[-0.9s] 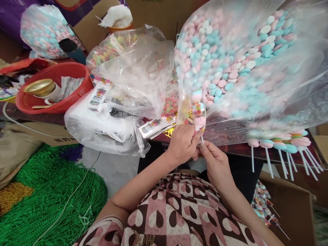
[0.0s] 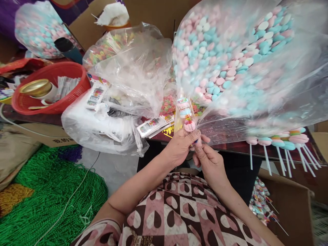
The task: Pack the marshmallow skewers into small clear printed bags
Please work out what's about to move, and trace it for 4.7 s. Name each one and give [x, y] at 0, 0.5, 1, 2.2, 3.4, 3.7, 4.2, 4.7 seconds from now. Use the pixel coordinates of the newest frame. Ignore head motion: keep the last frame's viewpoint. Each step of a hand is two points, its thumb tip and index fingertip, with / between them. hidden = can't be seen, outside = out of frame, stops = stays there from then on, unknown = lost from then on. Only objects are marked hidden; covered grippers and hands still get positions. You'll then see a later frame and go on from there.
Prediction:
pastel marshmallow skewer: [187, 118] [198, 125] [199, 128] [149, 102] [167, 106] [172, 107] [184, 114] [201, 124]
small clear printed bag: [186, 114] [199, 123] [201, 127] [148, 100] [167, 103] [173, 104] [186, 112] [203, 123]
left hand: [206, 130]/[199, 142] [205, 145]/[205, 155] [191, 138]/[191, 141] [155, 107]/[158, 114] [172, 116]/[174, 121] [176, 117]/[175, 125] [187, 132]/[181, 138] [186, 136]/[182, 141]
right hand: [194, 145]/[194, 161] [218, 135]/[210, 125] [189, 130]/[192, 122] [179, 125]/[171, 125] [179, 115]/[182, 116] [180, 119]/[178, 116] [181, 126]/[178, 130] [184, 129]/[186, 129]

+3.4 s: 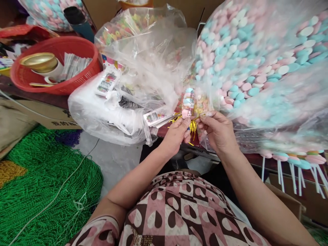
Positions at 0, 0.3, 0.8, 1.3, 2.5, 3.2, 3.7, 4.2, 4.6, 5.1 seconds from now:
pastel marshmallow skewer: [188, 105] [193, 106] [209, 117] [229, 131] [206, 109] [212, 111] [223, 119] [209, 115] stops
small clear printed bag: [189, 101] [195, 104] [211, 115] [232, 130] [207, 106] [213, 109] [225, 117] [210, 113] stops
gold twist tie: [196, 118] [198, 120] hidden hidden [202, 124] [203, 126] hidden hidden hidden hidden
left hand: [193, 116]/[193, 121] [197, 118]/[192, 126] [204, 136]/[198, 141] [208, 141]/[202, 145] [204, 123]/[198, 134] [207, 128]/[204, 132] [208, 132]/[213, 131] [202, 133]/[201, 135] [205, 129]/[203, 136] [203, 131]/[202, 136]
right hand: [200, 116]/[203, 118] [201, 121]/[198, 117] [201, 129]/[195, 132] [210, 133]/[207, 133] [203, 127]/[200, 126] [203, 126]/[204, 131] [206, 132]/[214, 142] [203, 130]/[205, 138] [208, 133]/[200, 125] [207, 128]/[205, 131]

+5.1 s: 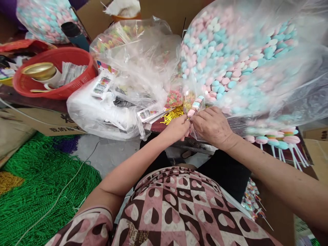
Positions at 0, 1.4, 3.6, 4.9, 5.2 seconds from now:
pastel marshmallow skewer: [195, 107] [209, 117] hidden hidden hidden
small clear printed bag: [196, 105] [210, 114] hidden hidden hidden
small clear printed bag: hidden hidden hidden [205, 134] [211, 139]
left hand: [190, 123]/[190, 127] [214, 132]/[213, 127] [161, 109]/[156, 106] [205, 128]/[195, 136] [207, 133]/[202, 137]
right hand: [193, 119]/[192, 123] [210, 132]/[211, 135] [253, 158]/[254, 151] [217, 127]/[212, 136] [221, 127]/[219, 130]

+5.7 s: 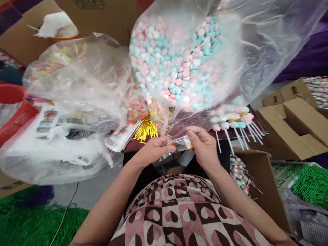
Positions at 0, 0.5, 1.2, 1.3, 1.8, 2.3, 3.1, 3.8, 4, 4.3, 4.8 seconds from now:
small clear printed bag: [179, 144] [189, 140] [189, 129] [190, 129] [180, 132] [191, 137] [188, 135] [188, 139] [183, 140] [182, 135] [175, 133]
pastel marshmallow skewer: hidden hidden [244, 115] [245, 116] [248, 128] [210, 115] [200, 116] [197, 116] [187, 127] [213, 120] [210, 134]
left hand: [177, 147]/[170, 150] [185, 134]/[178, 143] [183, 124]/[181, 130] [182, 124]/[181, 130] [174, 126]/[176, 132] [180, 134]/[183, 134] [179, 136]/[182, 134] [181, 137]/[184, 136] [181, 138]/[184, 137] [173, 132]/[174, 132] [165, 131]/[167, 132]
right hand: [188, 131]/[185, 128] [202, 131]/[205, 145] [245, 124]/[242, 128] [245, 125]/[241, 129] [260, 140]/[257, 141] [221, 134]/[216, 137] [211, 133]/[207, 135] [203, 135]/[200, 139] [197, 143]/[194, 146] [213, 138]/[209, 141] [225, 146]/[221, 146]

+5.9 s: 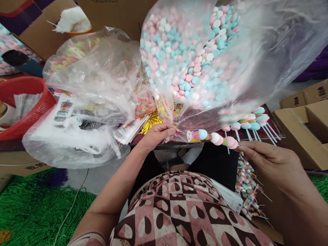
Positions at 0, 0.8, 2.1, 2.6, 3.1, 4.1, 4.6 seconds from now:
small clear printed bag: [184, 135] [186, 135] [184, 134] [180, 133] [186, 139] [184, 138] [175, 130]
pastel marshmallow skewer: [215, 138] [210, 138] [196, 133] [195, 131] [192, 114] [190, 111] [213, 133]
left hand: [175, 130]/[177, 131] [179, 134]/[188, 131] [180, 136]/[186, 122] [174, 136]/[178, 118] [176, 141]/[185, 125] [179, 133]/[178, 138] [163, 125]/[167, 128]
right hand: [238, 148]/[235, 145] [231, 147]/[228, 146] [214, 148]/[210, 143] [208, 145]/[206, 149] [199, 134]/[196, 134] [196, 132]/[195, 131] [226, 146]/[222, 147]

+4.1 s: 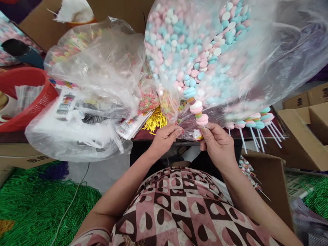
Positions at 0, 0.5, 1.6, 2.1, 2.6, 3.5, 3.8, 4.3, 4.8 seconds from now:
small clear printed bag: [189, 135] [179, 126] [183, 131] [179, 103] [173, 108] [178, 110] [178, 111] [168, 114] [175, 111]
pastel marshmallow skewer: [196, 107] [218, 130] [199, 138] [196, 125] [189, 128] [188, 128] [188, 130] [185, 129] [185, 130]
left hand: [183, 129]/[182, 135] [167, 120]/[170, 124] [179, 122]/[184, 122] [182, 102]/[190, 97] [181, 107]/[186, 114] [184, 109]/[189, 114] [190, 118]/[194, 120] [177, 108]/[181, 113] [188, 114]/[190, 120]
right hand: [201, 128]/[200, 127] [231, 144]/[227, 144] [215, 146]/[213, 147] [205, 142]/[202, 146] [200, 143]/[195, 150] [197, 141]/[193, 140] [195, 144]/[193, 150] [195, 143]/[194, 143] [193, 144]/[189, 149]

